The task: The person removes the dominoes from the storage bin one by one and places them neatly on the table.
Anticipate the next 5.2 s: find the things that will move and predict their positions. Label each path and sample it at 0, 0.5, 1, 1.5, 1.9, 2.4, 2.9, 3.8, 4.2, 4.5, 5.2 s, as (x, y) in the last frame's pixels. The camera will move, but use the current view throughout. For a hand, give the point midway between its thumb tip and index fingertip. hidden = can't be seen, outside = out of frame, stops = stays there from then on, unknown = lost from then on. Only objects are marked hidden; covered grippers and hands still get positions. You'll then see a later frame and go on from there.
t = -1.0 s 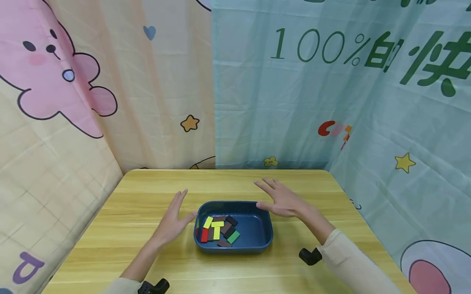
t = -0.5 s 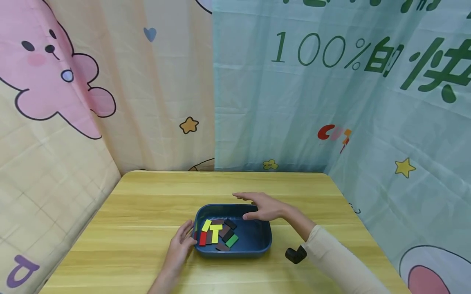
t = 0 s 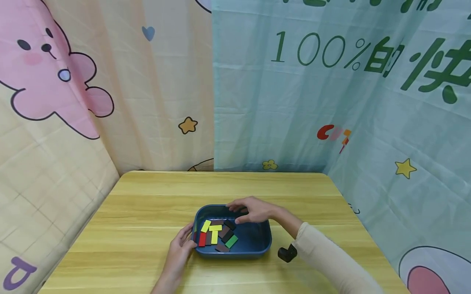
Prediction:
black domino: (230, 225) (230, 225) (229, 224) (228, 225) (227, 226) (229, 226) (237, 218) (268, 209) (279, 216) (279, 218) (280, 220)
right hand: (229, 215) (228, 223) (226, 228) (225, 228) (227, 231) (228, 228) (236, 220) (266, 207) (278, 215) stops

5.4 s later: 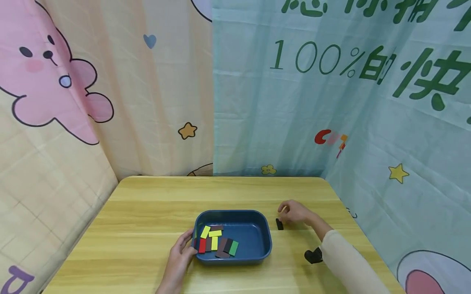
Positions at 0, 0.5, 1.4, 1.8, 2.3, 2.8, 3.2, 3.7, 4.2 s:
black domino: (228, 245) (228, 245) (228, 245) (228, 245) (228, 245) (226, 243) (226, 242) (227, 230) (235, 218)
right hand: (278, 218) (271, 212) (232, 218) (224, 229) (226, 242) (225, 241) (227, 239) (222, 231) (229, 221)

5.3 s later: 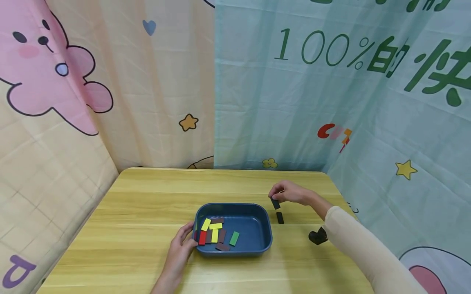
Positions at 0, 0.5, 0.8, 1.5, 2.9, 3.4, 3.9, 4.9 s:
black domino: (275, 203) (289, 211) (290, 217) stops
right hand: (270, 198) (285, 207) (287, 213) (284, 215) (282, 205) (272, 205) (260, 208) (235, 220)

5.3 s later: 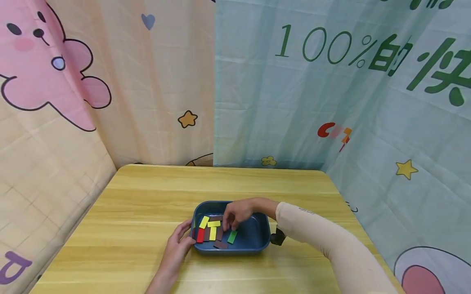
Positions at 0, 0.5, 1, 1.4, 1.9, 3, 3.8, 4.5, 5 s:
green domino: (232, 237) (232, 237) (228, 237) (231, 232) (240, 220) (281, 199) (295, 215) stops
right hand: (227, 232) (229, 240) (228, 237) (231, 232) (241, 223) (281, 203) (295, 216) (297, 218) (289, 207)

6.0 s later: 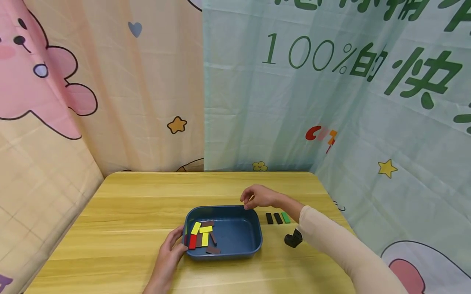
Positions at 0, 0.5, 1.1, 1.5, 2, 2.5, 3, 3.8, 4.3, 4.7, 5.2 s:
brown domino: (213, 239) (213, 239) (213, 239) (212, 241) (212, 237) (214, 221) (229, 208) (267, 202) (287, 206) (293, 213) (294, 217)
right hand: (242, 207) (222, 218) (208, 236) (210, 241) (209, 237) (214, 224) (228, 211) (266, 204) (286, 208) (293, 214) (294, 218)

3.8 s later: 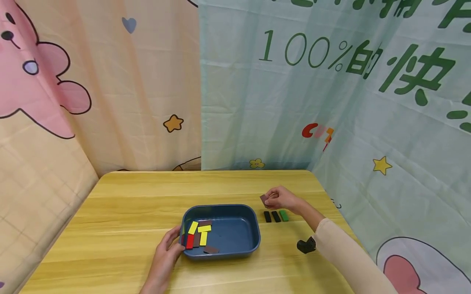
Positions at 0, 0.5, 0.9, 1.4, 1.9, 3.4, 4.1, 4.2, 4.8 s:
brown domino: (265, 200) (284, 204) (291, 210) (291, 214) (292, 214) (291, 214) hidden hidden hidden
right hand: (264, 202) (284, 205) (290, 211) (291, 215) (292, 216) (253, 201) (234, 210) (231, 211) (217, 220)

